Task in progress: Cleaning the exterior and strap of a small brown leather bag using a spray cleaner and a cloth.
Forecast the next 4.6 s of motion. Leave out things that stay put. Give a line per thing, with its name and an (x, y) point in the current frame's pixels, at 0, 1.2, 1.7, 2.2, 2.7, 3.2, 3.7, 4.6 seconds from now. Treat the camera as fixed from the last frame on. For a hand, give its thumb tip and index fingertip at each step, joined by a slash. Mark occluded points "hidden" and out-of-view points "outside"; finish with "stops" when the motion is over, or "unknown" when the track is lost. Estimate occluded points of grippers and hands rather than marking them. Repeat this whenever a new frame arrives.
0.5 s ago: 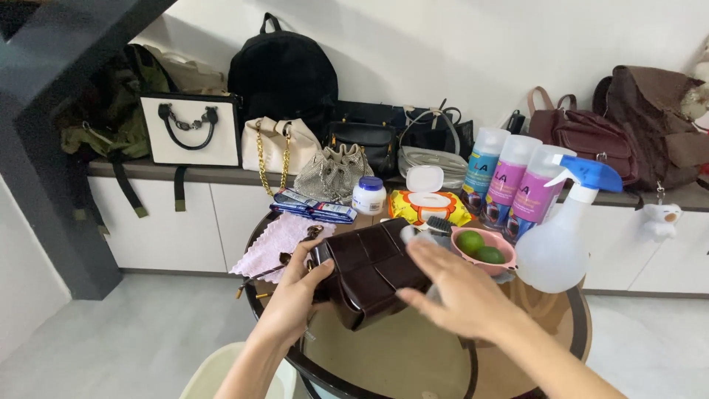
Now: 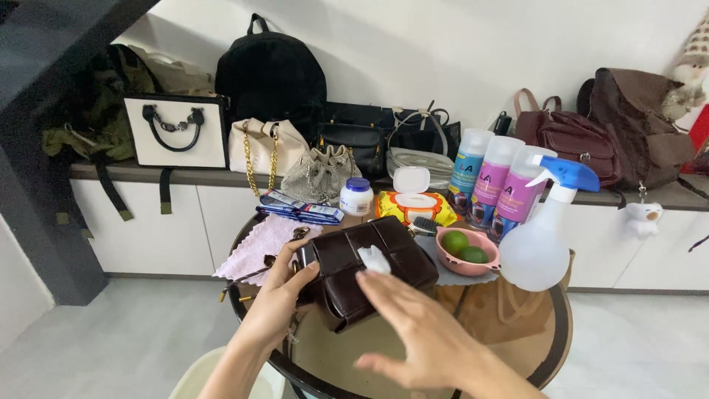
small brown woven leather bag: (371, 273) (364, 277) (371, 282) (366, 280) (360, 285) stops
white cleaning wipe: (374, 260) (457, 281) (459, 263) (390, 261) (399, 263) (407, 265) (384, 263) (346, 280)
left hand: (315, 263)/(318, 239) (300, 251)/(317, 234) (378, 290)/(361, 247) (374, 314)/(371, 230) (342, 254)/(349, 245) (340, 278)/(339, 284) (326, 282)/(343, 284) (304, 272)/(302, 284)
right hand: (356, 363)/(356, 276) (455, 273)/(457, 242) (460, 244)/(467, 235) (405, 298)/(403, 271) (382, 305)/(357, 237) (400, 269)/(392, 247) (381, 313)/(375, 305) (400, 272)/(401, 280)

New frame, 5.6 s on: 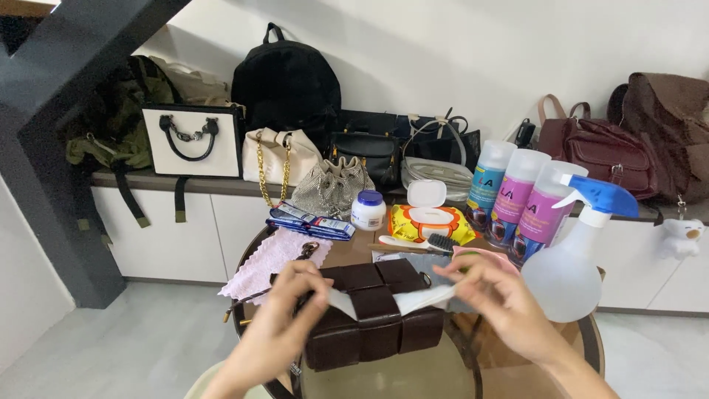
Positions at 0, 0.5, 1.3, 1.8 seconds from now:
white cleaning wipe: (399, 301) (417, 298) (399, 326) (400, 299)
left hand: (324, 295)/(326, 305) (353, 326)/(352, 334) (307, 302)/(306, 308) (325, 293)/(328, 303)
right hand: (459, 285)/(460, 302) (481, 263)/(481, 272) (457, 329)/(477, 339) (461, 267)/(454, 267)

